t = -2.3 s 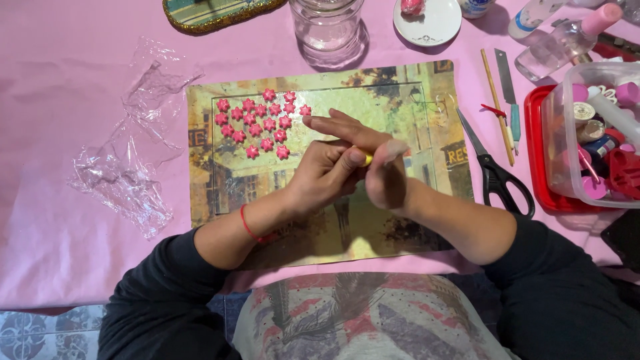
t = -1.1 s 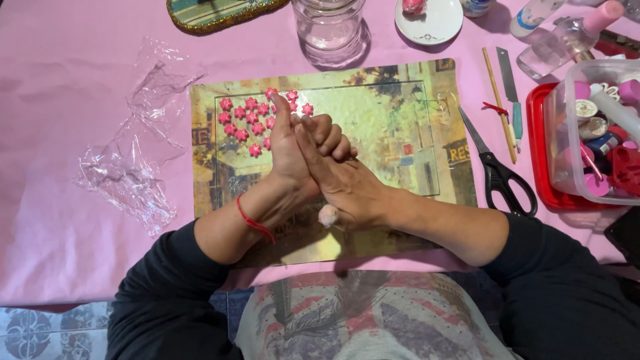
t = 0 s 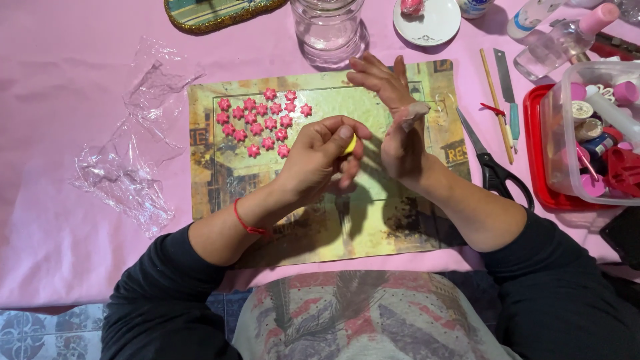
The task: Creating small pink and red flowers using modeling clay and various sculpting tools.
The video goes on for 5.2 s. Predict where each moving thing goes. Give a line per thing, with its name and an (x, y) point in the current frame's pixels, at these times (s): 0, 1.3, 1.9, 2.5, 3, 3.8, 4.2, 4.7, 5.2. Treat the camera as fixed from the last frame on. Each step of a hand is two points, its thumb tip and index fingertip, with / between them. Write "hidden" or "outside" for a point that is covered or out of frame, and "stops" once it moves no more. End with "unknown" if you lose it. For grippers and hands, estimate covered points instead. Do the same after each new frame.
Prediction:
yellow clay lump: (349, 144) (354, 128) (347, 116) (335, 125) (355, 128) (358, 126) (347, 130) (345, 134) (364, 135)
left hand: (351, 128)/(366, 136) (355, 129)/(370, 117) (344, 110)/(365, 108) (327, 94)/(338, 138) (361, 132)/(360, 151) (354, 129)/(365, 140) (326, 100)/(353, 152) (339, 109)/(344, 150) (366, 142)/(378, 144)
right hand: (408, 113)/(344, 83) (404, 106)/(343, 88) (392, 118)/(338, 90) (401, 121)/(324, 99) (403, 115)/(327, 94) (366, 105)/(326, 109) (343, 134)/(319, 107) (389, 120)/(313, 108) (422, 98)/(348, 85)

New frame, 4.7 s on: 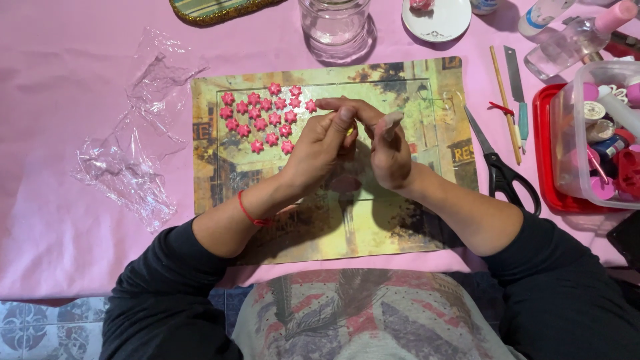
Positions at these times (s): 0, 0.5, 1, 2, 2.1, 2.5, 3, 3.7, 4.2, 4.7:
yellow clay lump: (350, 131) (369, 132) (352, 122) (360, 118) (362, 118) (340, 120) (372, 117) (372, 126) (371, 133) hidden
left hand: (344, 105)/(348, 146) (371, 139)/(383, 141) (339, 103)/(370, 132) (368, 137)/(375, 109) (369, 139)/(377, 110) (351, 116)/(357, 134) (352, 110)/(371, 117) (348, 118)/(376, 124) (366, 137)/(379, 132) (364, 139)/(364, 137)
right hand: (396, 117)/(318, 104) (430, 95)/(354, 81) (397, 108)/(336, 100) (397, 96)/(350, 90) (411, 88)/(350, 86) (408, 94)/(348, 84) (409, 93)/(344, 89) (395, 115)/(333, 110) (399, 122)/(337, 108) (344, 144)/(321, 92)

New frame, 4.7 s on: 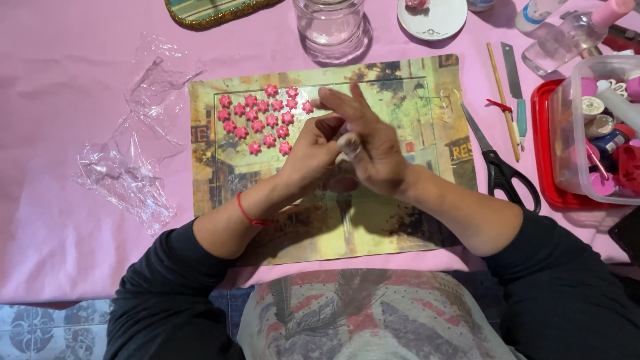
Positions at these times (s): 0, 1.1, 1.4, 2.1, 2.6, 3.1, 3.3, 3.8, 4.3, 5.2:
yellow clay lump: hidden hidden hidden (356, 151) (356, 151) (356, 151) (356, 151) (356, 151) (357, 158) (357, 173)
large clear plastic wrap sheet: (130, 158) (130, 158) (130, 142) (175, 98) (153, 144) (152, 160) (167, 144) (183, 131) (218, 161) (218, 161)
small clear plastic wrap piece: hidden hidden hidden (466, 25) (415, 99) (372, 113) (358, 128) (354, 159) (342, 162) (357, 170)
left hand: (362, 138)/(362, 135) (187, 179)/(119, 164) (163, 186)/(139, 164) (160, 100)/(131, 50) (127, 148)/(84, 103) (128, 187)/(119, 132) (152, 179)/(142, 128) (192, 184)/(182, 126) (274, 202)/(282, 172) (353, 190)/(358, 148)
right hand: (341, 143)/(318, 91) (311, 123)/(314, 115) (183, 73)/(202, 84) (508, 45)/(500, 17) (434, 111)/(433, 90) (389, 118)/(386, 95) (380, 124)/(374, 102) (371, 135)/(371, 135) (364, 167)/(360, 155) (368, 171)/(364, 164)

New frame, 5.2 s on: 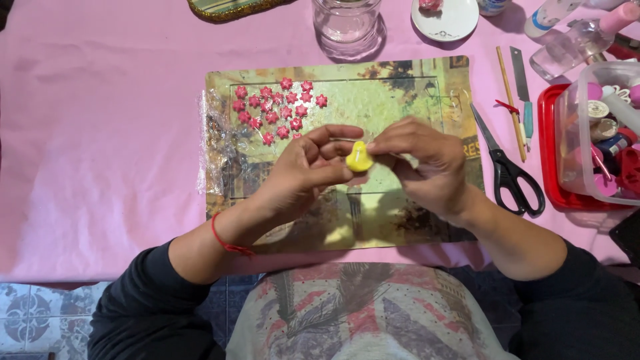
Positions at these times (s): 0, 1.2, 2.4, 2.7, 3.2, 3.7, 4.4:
yellow clay lump: (359, 157) (279, 30) stops
large clear plastic wrap sheet: (218, 140) (218, 140) (176, 123) (118, 75) (127, 56) (127, 63) (148, 75)
small clear plastic wrap piece: (359, 155) (443, 22) stops
left hand: (354, 174)/(360, 133) (267, 8)/outside (180, 140)/(176, 139) (67, 88)/(54, 83) (107, 77)/(67, 10) (79, 54)/(80, 37) (78, 42)/(65, 0)
right hand: (371, 156)/(366, 149) (382, 128)/(376, 106) (203, 74)/(171, 63) (148, 15)/outside (145, 8)/outside (176, 29)/(164, 16) (264, 40)/(260, 35)

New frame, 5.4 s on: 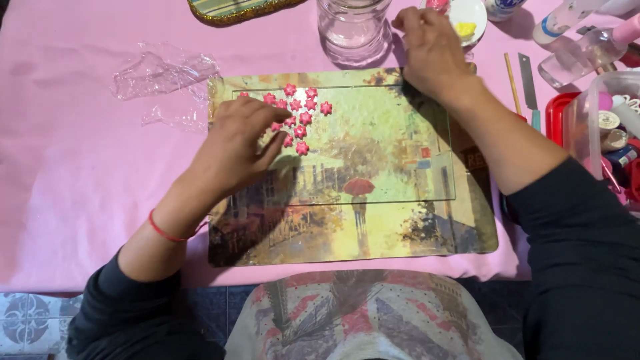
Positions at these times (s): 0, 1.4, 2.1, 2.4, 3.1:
pink clay flower: (326, 108) (326, 108) (326, 108) (334, 119) (353, 144)
left hand: (284, 138)/(287, 121) (292, 141)/(296, 126) (310, 123)/(310, 124) (322, 112)/(327, 110) (350, 142)/(355, 137)
right hand: (408, 35)/(402, 21) (476, 305)/(481, 317) (543, 337)/(521, 310) (587, 221)/(579, 192) (545, 133)/(547, 127)

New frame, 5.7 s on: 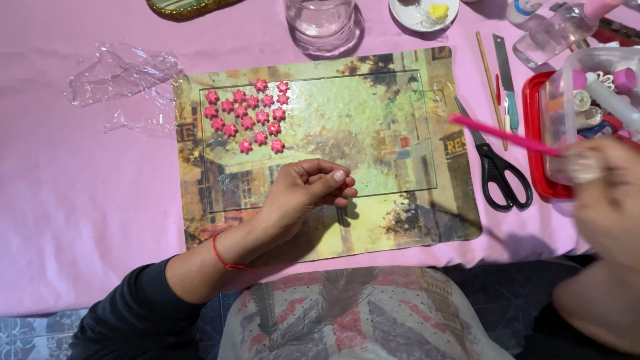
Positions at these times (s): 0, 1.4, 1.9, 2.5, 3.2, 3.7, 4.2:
pink clay flower: (345, 180) (355, 169) (343, 168) (344, 169) stops
pink crochet hook: (530, 144) (459, 222) (465, 208) (392, 215) (387, 205) stops
left hand: (339, 175)/(347, 174) (352, 177)/(358, 163) (342, 177)/(345, 155) (349, 174)/(344, 154) stops
right hand: (560, 164)/(544, 152) (474, 231)/(468, 220) (412, 235)/(415, 222) (367, 222)/(380, 208) (366, 205)/(375, 200) (365, 205)/(376, 198) (361, 200)/(371, 189)

